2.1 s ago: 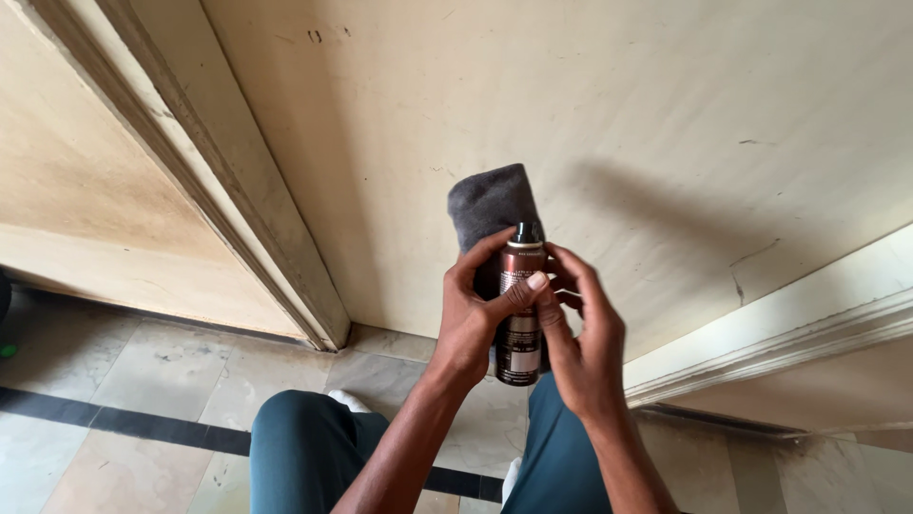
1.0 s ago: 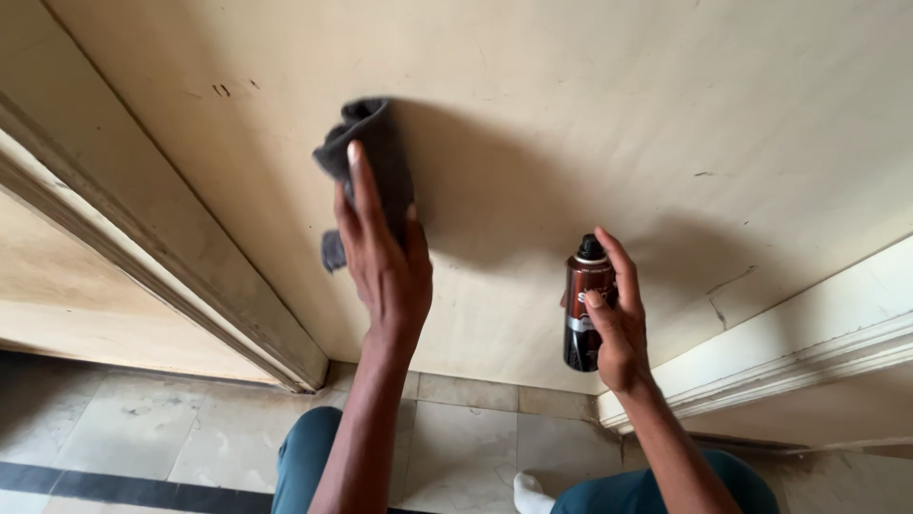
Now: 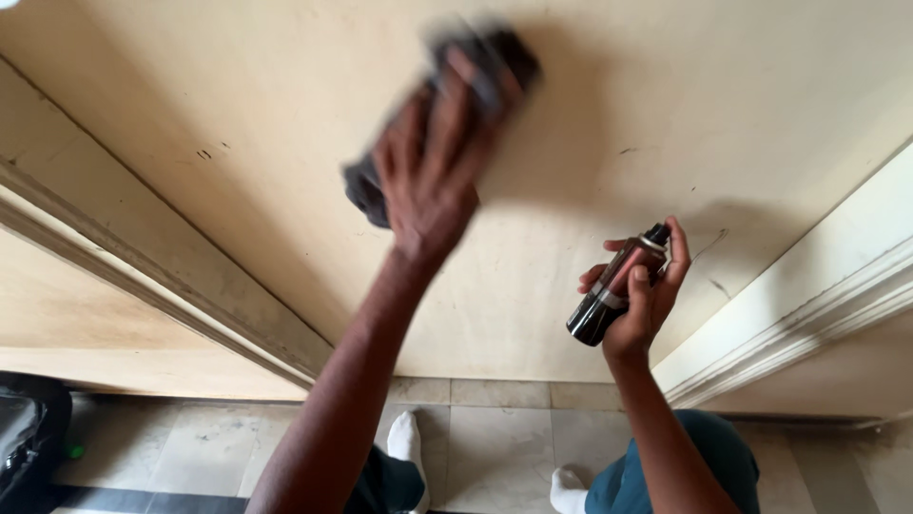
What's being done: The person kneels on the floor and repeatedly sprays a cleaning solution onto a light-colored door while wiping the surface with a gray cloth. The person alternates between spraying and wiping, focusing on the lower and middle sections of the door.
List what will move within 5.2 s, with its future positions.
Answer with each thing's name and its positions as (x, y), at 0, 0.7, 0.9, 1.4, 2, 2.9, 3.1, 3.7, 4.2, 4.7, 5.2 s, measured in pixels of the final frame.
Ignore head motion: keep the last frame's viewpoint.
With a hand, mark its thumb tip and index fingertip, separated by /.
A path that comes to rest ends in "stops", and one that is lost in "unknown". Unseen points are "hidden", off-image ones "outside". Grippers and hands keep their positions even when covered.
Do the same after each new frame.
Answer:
gray cloth: (439, 121) (438, 17) (513, 141) (481, 71) (492, 252) (532, 224) (546, 124) (552, 235) (594, 173) (516, 172) (543, 157)
brown and black spray can: (618, 286) (642, 292) (647, 296) (645, 296) (640, 296) (657, 294) (662, 293) (670, 295) (677, 292) stops
left hand: (440, 162)/(494, 114) (484, 36)/outside (566, 164)/(620, 158) (523, 89)/(579, 68) (544, 285)/(565, 271) (593, 252)/(626, 238) (592, 145)/(661, 131) (596, 256)/(643, 247) (639, 200)/(698, 186) (559, 190)/(615, 186) (595, 171)/(651, 155)
right hand: (635, 267)/(668, 221) (672, 269)/(695, 222) (687, 271)/(695, 225) (682, 270)/(686, 222) (670, 265)/(689, 228) (689, 272)/(726, 242) (697, 273)/(734, 244) (709, 272)/(740, 242) (725, 275)/(745, 246) (733, 273)/(743, 246) (736, 278)/(751, 253)

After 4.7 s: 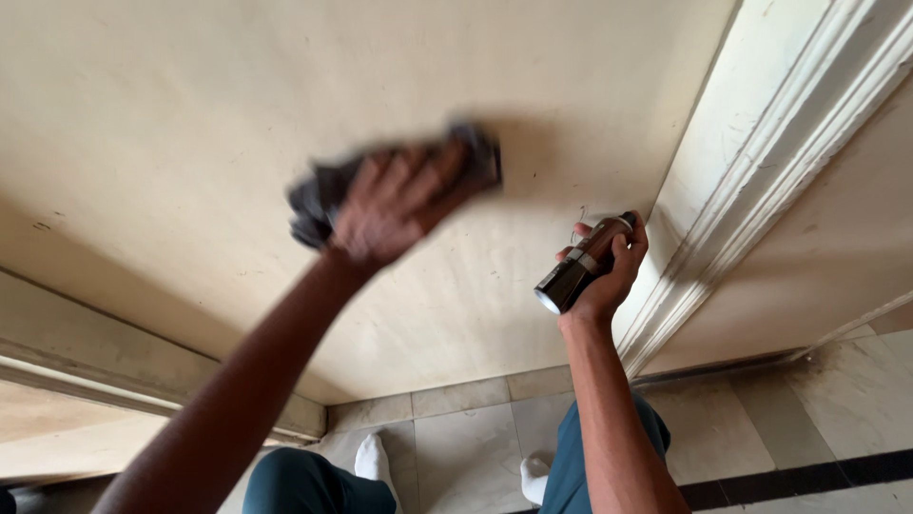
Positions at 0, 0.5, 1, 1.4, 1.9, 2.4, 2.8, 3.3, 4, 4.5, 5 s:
gray cloth: (392, 183) (397, 164) (324, 90) (503, 128) (575, 177) (526, 69) (462, 196) (417, 167) (405, 201) (451, 128) (404, 291)
brown and black spray can: (585, 264) (585, 264) (575, 261) (566, 273) (578, 274) (578, 270) (577, 270) (569, 273) (544, 273) (581, 266) (580, 269)
left hand: (441, 192)/(485, 179) (452, 168)/(494, 144) (440, 60)/(483, 22) (598, 128)/(632, 96) (639, 206)/(674, 180) (606, 80)/(654, 53) (525, 206)/(559, 185) (489, 173)/(514, 152) (470, 215)/(495, 203) (522, 149)/(550, 124) (443, 309)/(473, 299)
right hand: (623, 239)/(631, 211) (626, 243)/(639, 216) (620, 238)/(636, 214) (607, 251)/(593, 233) (631, 247)/(632, 228) (622, 248)/(635, 228) (603, 244)/(634, 212) (593, 251)/(618, 214) (562, 249)/(589, 208) (612, 244)/(644, 213) (610, 244)/(634, 220)

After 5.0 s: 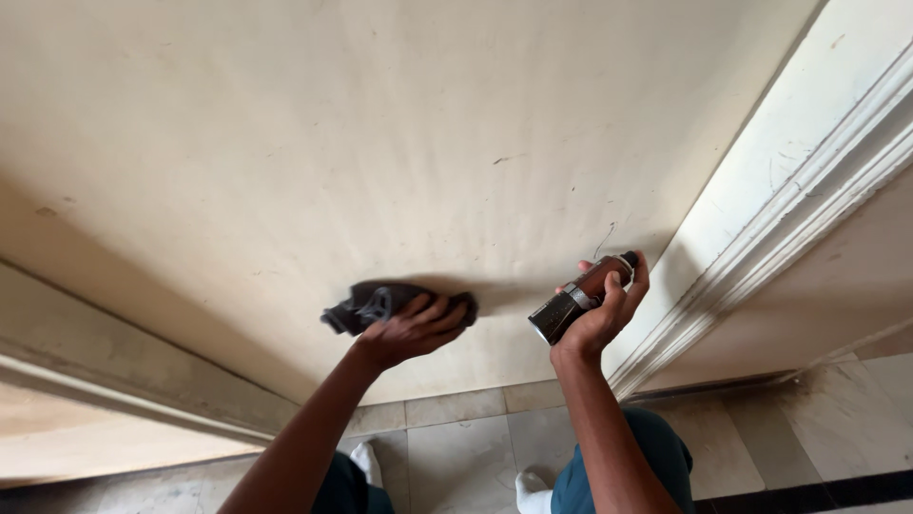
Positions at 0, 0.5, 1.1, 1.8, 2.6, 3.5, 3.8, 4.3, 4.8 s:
gray cloth: (395, 307) (351, 263) (317, 288) (298, 301) (291, 308) (356, 329) (307, 287) (399, 342) (292, 354)
brown and black spray can: (581, 298) (579, 282) (488, 315) (450, 320) (462, 328) (453, 323) (464, 319) (470, 316) (455, 319)
left hand: (435, 327)/(466, 319) (363, 285)/(382, 255) (326, 295)/(329, 263) (320, 322)/(269, 291) (297, 316)/(287, 284) (362, 325)/(384, 288) (323, 297)/(306, 259) (409, 337)/(427, 303) (272, 338)/(210, 332)
right hand: (614, 277)/(636, 253) (608, 265)/(629, 246) (481, 302)/(494, 256) (446, 308)/(458, 259) (450, 313)/(462, 264) (444, 305)/(459, 256) (453, 302)/(469, 252) (461, 297)/(477, 249) (441, 305)/(453, 256)

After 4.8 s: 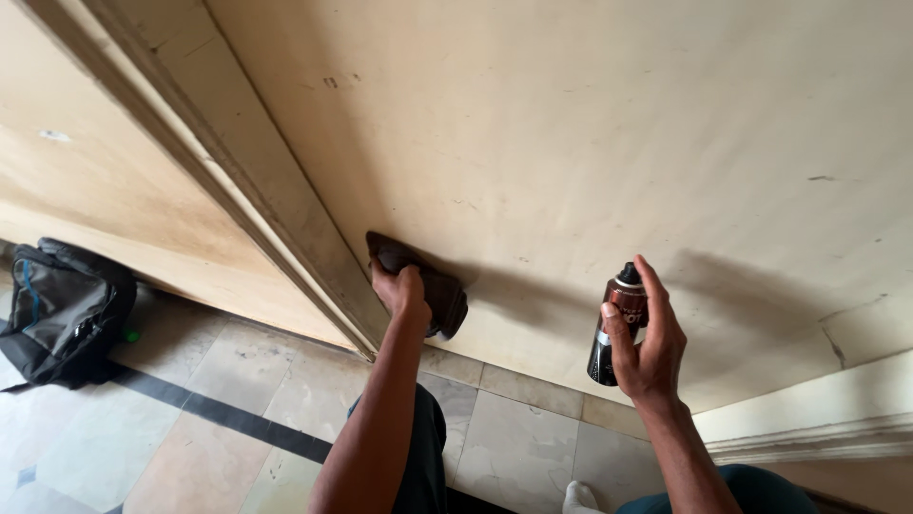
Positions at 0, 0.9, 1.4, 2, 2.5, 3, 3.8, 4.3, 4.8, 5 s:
gray cloth: (421, 286) (400, 243) (423, 266) (410, 270) (410, 274) (416, 275) (379, 226) (422, 262) (450, 289) (461, 260)
brown and black spray can: (616, 326) (611, 324) (598, 328) (594, 330) (587, 333) (516, 302) (615, 289) (615, 304) (624, 308) (622, 307)
left hand: (411, 264)/(363, 237) (403, 248)/(362, 222) (416, 258)/(378, 236) (397, 254)/(365, 239) (385, 254)/(361, 255) (404, 253)/(368, 236) (385, 246)/(352, 209) (418, 256)/(382, 238) (436, 268)/(403, 255) (466, 269)/(437, 234)
right hand: (610, 306)/(639, 262) (607, 308)/(659, 263) (594, 312)/(642, 264) (587, 315)/(633, 265) (578, 319)/(613, 270) (502, 301)/(525, 250) (614, 288)/(665, 248) (612, 290)/(662, 257) (626, 293)/(678, 261) (624, 293)/(676, 261)

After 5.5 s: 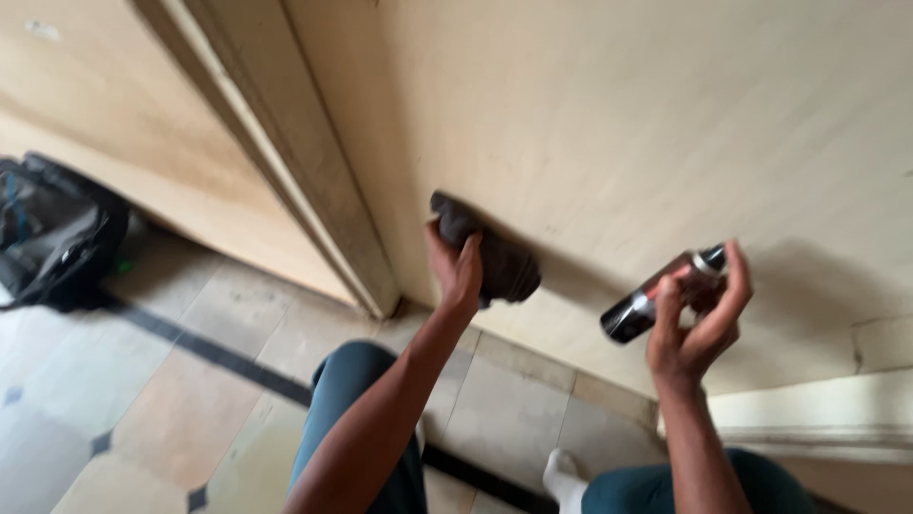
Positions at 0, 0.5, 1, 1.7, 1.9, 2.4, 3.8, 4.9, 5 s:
gray cloth: (485, 251) (491, 258) (478, 217) (510, 232) (534, 250) (484, 227) (631, 294) (664, 296) (671, 273)
brown and black spray can: (660, 296) (663, 303) (672, 291) (666, 289) (663, 296) (659, 305) (730, 329) (751, 344) (749, 343)
left hand: (474, 241)/(447, 226) (485, 242)/(457, 224) (476, 216)/(444, 184) (517, 241)/(509, 198) (535, 268)/(543, 223) (483, 224)/(463, 183) (631, 300)/(655, 255) (655, 299)/(709, 269) (663, 271)/(711, 240)
right hand: (669, 286)/(731, 256) (668, 289)/(727, 255) (672, 282)/(732, 256) (659, 283)/(721, 251) (658, 286)/(718, 252) (654, 293)/(706, 257) (756, 306)/(817, 291) (801, 324)/(836, 316) (807, 328)/(841, 322)

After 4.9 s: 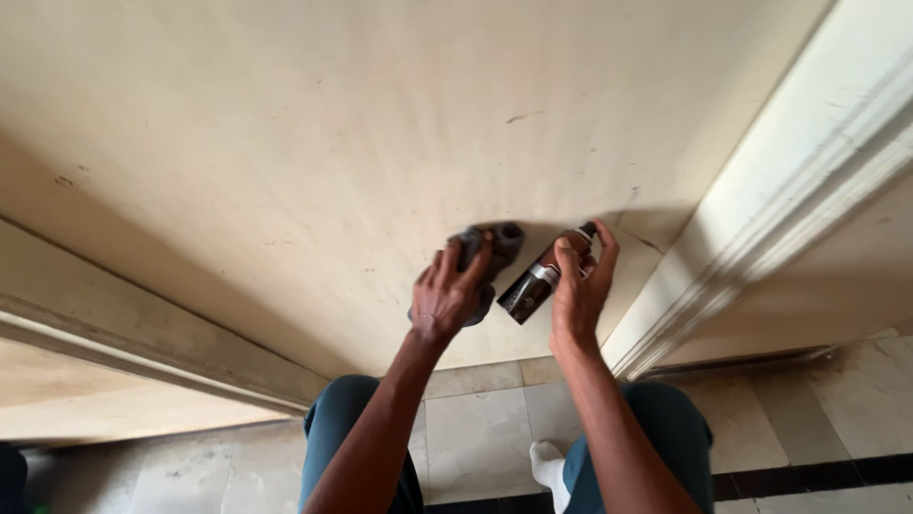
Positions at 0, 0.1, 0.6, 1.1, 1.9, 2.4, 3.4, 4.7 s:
gray cloth: (475, 268) (461, 250) (484, 252) (514, 135) (501, 132) (453, 294) (553, 184) (559, 260)
brown and black spray can: (546, 273) (543, 273) (579, 285) (592, 287) (591, 287) (586, 282) (596, 289) (605, 298)
left hand: (476, 273)/(487, 233) (461, 250)/(466, 212) (492, 255)/(527, 237) (506, 143)/(542, 95) (509, 135)/(553, 91) (480, 301)/(513, 291) (565, 191)/(611, 158) (578, 259)/(618, 233)
right hand: (560, 241)/(592, 220) (565, 243)/(597, 223) (613, 263)/(629, 259) (630, 266)/(636, 264) (627, 261)/(642, 258) (623, 251)/(642, 243) (632, 261)/(647, 254) (656, 278)/(656, 262)

